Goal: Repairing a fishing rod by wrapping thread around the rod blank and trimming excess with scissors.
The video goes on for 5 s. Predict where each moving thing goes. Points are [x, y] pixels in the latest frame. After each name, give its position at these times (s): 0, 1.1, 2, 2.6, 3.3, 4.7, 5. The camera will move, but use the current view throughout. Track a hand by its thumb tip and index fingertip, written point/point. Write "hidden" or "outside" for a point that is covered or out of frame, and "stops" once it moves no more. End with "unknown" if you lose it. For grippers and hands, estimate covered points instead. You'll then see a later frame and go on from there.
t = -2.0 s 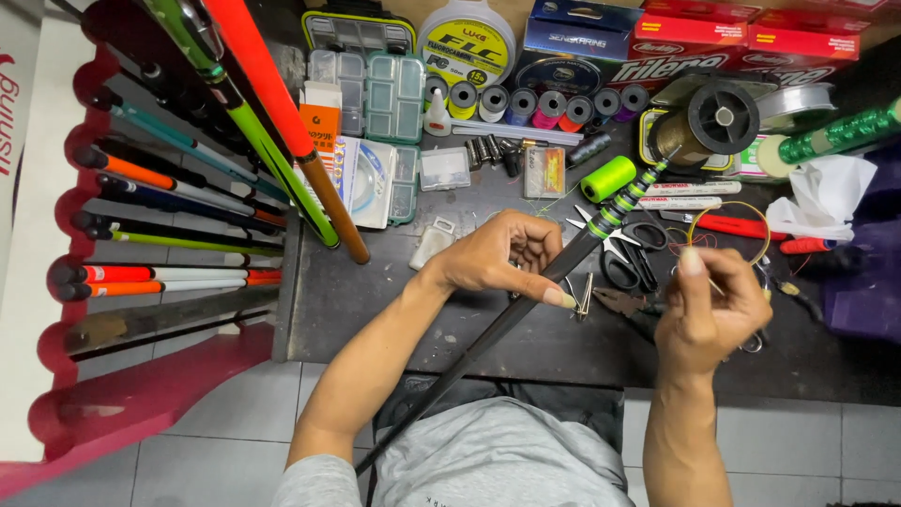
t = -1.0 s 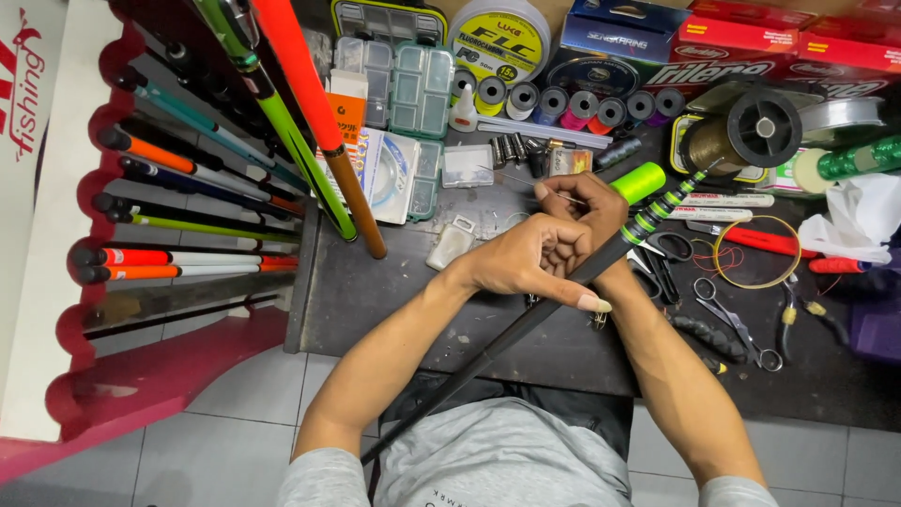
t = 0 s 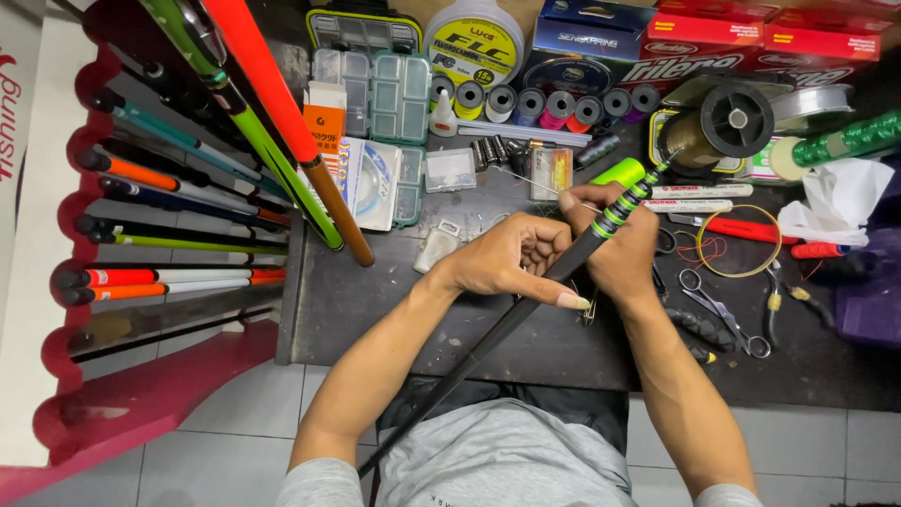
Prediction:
thin metal needle tool: [553, 192] [671, 286] [738, 234] [686, 200] [700, 208] [634, 224] [610, 223]
left hand: [572, 303]/[561, 273] [577, 303]/[542, 268] [577, 305]/[557, 282] [572, 298]/[570, 291] [565, 297]/[568, 301] [386, 457]/[385, 456] [377, 469]/[373, 465]
right hand: [563, 197]/[568, 191] [687, 296]/[694, 295] [737, 257]/[725, 259] [655, 204]/[631, 186] [651, 212]/[625, 207] [569, 249]/[587, 227] [540, 251]/[566, 227]

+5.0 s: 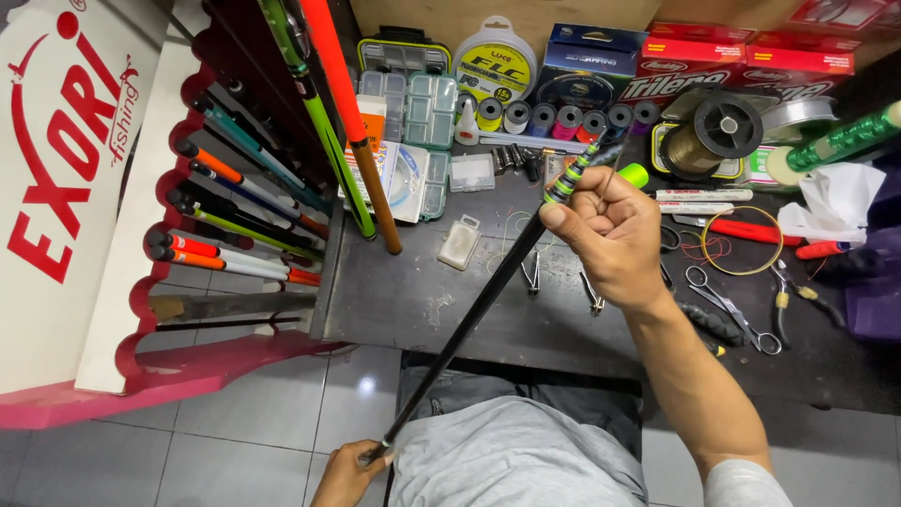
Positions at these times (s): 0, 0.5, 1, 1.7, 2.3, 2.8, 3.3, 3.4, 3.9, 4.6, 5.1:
thin metal needle tool: [607, 183] [566, 188] [575, 201] [552, 171] [538, 183] [535, 182] [548, 187] [560, 190] [626, 273] [612, 267] [607, 265]
left hand: [395, 457]/[391, 455] [377, 471]/[376, 446] [468, 303]/[473, 256] [533, 304]/[554, 289] [525, 298]/[545, 281] [522, 289]/[540, 272] [517, 278]/[534, 260] [515, 278]/[533, 258] stops
right hand: [548, 209]/[570, 189] [510, 229]/[535, 226] [518, 233]/[528, 211] [544, 169]/[542, 166] [532, 180]/[532, 181] [530, 178]/[528, 179] [539, 184]/[542, 182] [572, 193]/[573, 191] [641, 279]/[650, 279] [627, 272]/[634, 272] [618, 270]/[627, 268]

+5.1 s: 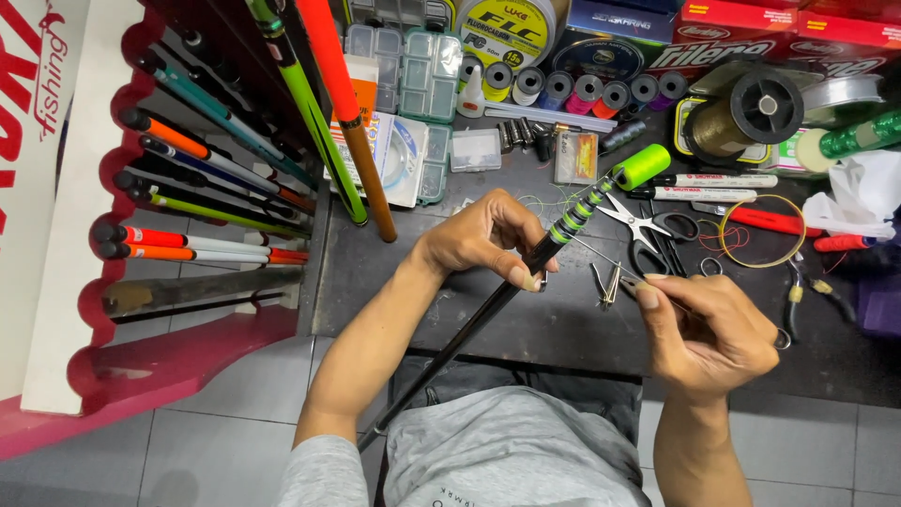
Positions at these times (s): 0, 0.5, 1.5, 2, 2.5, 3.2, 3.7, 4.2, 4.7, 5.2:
thin metal needle tool: [633, 275] [632, 196] [548, 172] [616, 209] [657, 294] [626, 287] [631, 289] [631, 289] [657, 221] [549, 176]
left hand: [528, 282]/[552, 265] [536, 288]/[557, 271] [539, 297]/[555, 278] [533, 283]/[555, 265] [534, 290]/[537, 257] [531, 290]/[538, 259] [530, 289]/[535, 259] [530, 287]/[538, 259] [534, 288]/[535, 258] [546, 305]/[553, 270]
right hand: [646, 281]/[656, 279] [641, 199]/[645, 203] [541, 167]/[542, 164] [631, 214]/[631, 217] [664, 303]/[676, 299] [641, 300]/[652, 294] [647, 300]/[658, 294] [648, 300]/[659, 294] [667, 223]/[669, 224] [538, 167]/[542, 168]

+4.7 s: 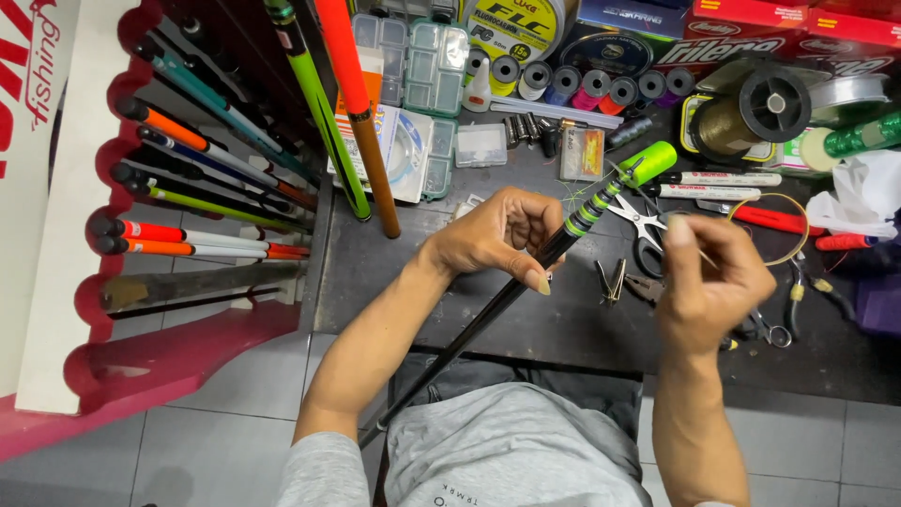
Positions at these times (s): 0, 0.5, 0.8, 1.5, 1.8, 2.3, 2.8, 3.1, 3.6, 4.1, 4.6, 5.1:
thin metal needle tool: [667, 221] [558, 175] [558, 175] [585, 178] [672, 273] [635, 268] [637, 270] [678, 196] [559, 164] [562, 168] [613, 178] [644, 268]
left hand: [547, 289]/[548, 257] [558, 306]/[564, 270] [558, 301]/[561, 267] [557, 283]/[559, 248] [555, 276]/[548, 238] [556, 278]/[548, 237] [555, 276]/[546, 237] [554, 277]/[548, 242] [565, 299]/[568, 271] [565, 294]/[569, 269] [550, 257]/[553, 234] [547, 260]/[557, 236]
right hand: [678, 223]/[680, 224] [547, 165]/[550, 166] [547, 169]/[552, 169] [609, 190]/[607, 188] [684, 277]/[686, 276] [647, 274]/[655, 270] [652, 275]/[658, 273] [691, 204]/[689, 212] [552, 162]/[555, 162] [556, 162]/[554, 163] [627, 183]/[629, 182] [662, 277]/[671, 274]

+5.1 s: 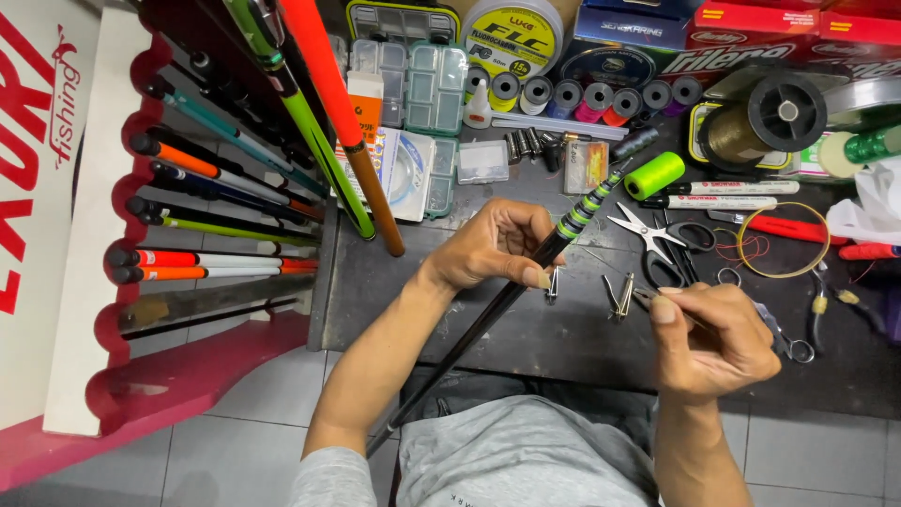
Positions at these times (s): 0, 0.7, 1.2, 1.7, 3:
thin metal needle tool: [645, 287] [644, 285] [643, 285] [646, 280] [671, 194]
left hand: [541, 283]/[552, 258] [543, 282]/[550, 260] [545, 282]/[561, 264] [544, 271]/[566, 268] [529, 335]/[539, 305]
right hand: [663, 297]/[673, 293] [663, 297]/[671, 293] [653, 293]/[663, 287] [658, 287]/[664, 283] [615, 211]/[605, 195]

